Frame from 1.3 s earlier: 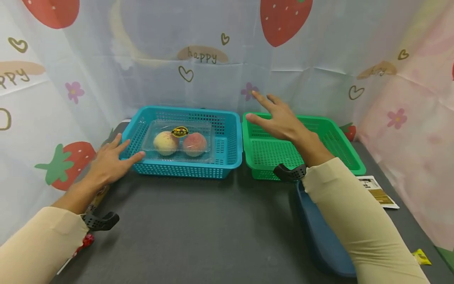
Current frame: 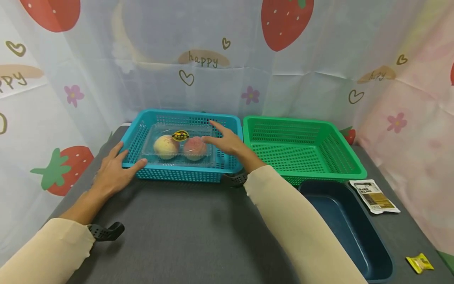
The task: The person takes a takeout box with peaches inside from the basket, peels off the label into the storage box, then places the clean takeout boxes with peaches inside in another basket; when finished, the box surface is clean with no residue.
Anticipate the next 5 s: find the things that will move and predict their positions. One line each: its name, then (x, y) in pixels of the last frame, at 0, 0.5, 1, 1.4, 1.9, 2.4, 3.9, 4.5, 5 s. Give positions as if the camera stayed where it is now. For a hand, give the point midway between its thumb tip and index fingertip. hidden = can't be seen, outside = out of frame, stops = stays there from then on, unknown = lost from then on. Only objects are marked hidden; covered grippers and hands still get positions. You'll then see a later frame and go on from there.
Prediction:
clear plastic takeout box with two peaches: (179, 145) (179, 145) (179, 145) (179, 145) (182, 144) (190, 138) (217, 162) (224, 198) (231, 213)
round black and yellow label sticker: (181, 136) (181, 136) (181, 136) (180, 135) (184, 133) (191, 124) (221, 145) (230, 180) (236, 196)
right hand: (205, 130) (202, 137) (201, 141) (201, 140) (205, 134) (214, 128) (256, 153) (266, 188) (269, 203)

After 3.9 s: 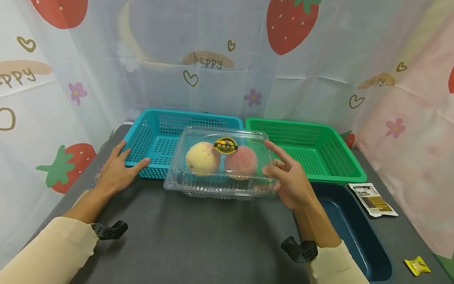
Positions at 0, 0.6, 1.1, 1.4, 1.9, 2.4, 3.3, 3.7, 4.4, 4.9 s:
clear plastic takeout box with two peaches: (222, 163) (229, 198) (235, 214) (237, 218) stops
round black and yellow label sticker: (226, 146) (235, 181) (240, 197) (241, 201) stops
right hand: (260, 154) (270, 190) (272, 204) (271, 208) (270, 209) (269, 208) (270, 208) (270, 209) (276, 206) (277, 190)

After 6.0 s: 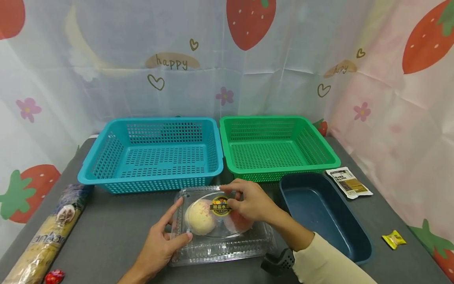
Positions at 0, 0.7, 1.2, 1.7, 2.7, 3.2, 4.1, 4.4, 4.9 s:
round black and yellow label sticker: (221, 207) (220, 207) (221, 206) (221, 204) (257, 195) (292, 193) (308, 213) (309, 219) (309, 224)
right hand: (222, 192) (218, 194) (220, 192) (220, 189) (251, 181) (282, 180) (297, 199) (297, 204) (297, 209)

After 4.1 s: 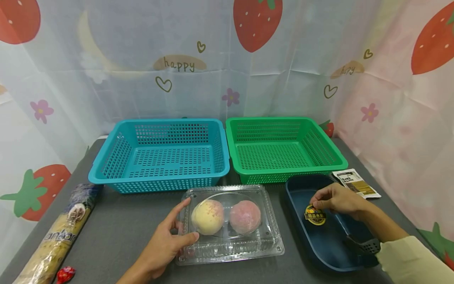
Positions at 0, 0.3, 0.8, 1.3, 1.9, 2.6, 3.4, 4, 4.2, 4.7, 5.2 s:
clear plastic takeout box with two peaches: (228, 223) (228, 223) (229, 222) (229, 222) (229, 223) (229, 224) (228, 222) (234, 228) (239, 228) (249, 194) (258, 148)
round black and yellow label sticker: (315, 215) (316, 221) (316, 226) stops
left hand: (194, 211) (194, 211) (194, 211) (194, 210) (194, 210) (196, 211) (195, 212) (197, 214) (199, 212) (205, 180) (220, 137)
right hand: (303, 201) (304, 206) (304, 210) (304, 195) (318, 160) (322, 155) (321, 161) stops

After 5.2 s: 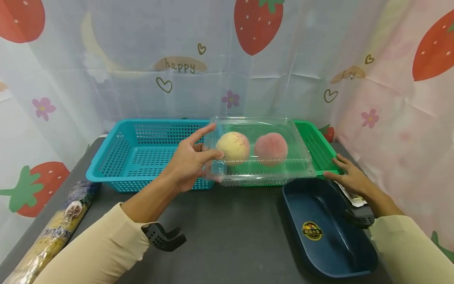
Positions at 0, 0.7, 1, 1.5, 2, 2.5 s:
clear plastic takeout box with two peaches: (255, 151) (277, 136) (280, 142) (283, 149) (278, 154) (278, 155)
left hand: (218, 139) (247, 127) (252, 132) (257, 139) (256, 144) (252, 151)

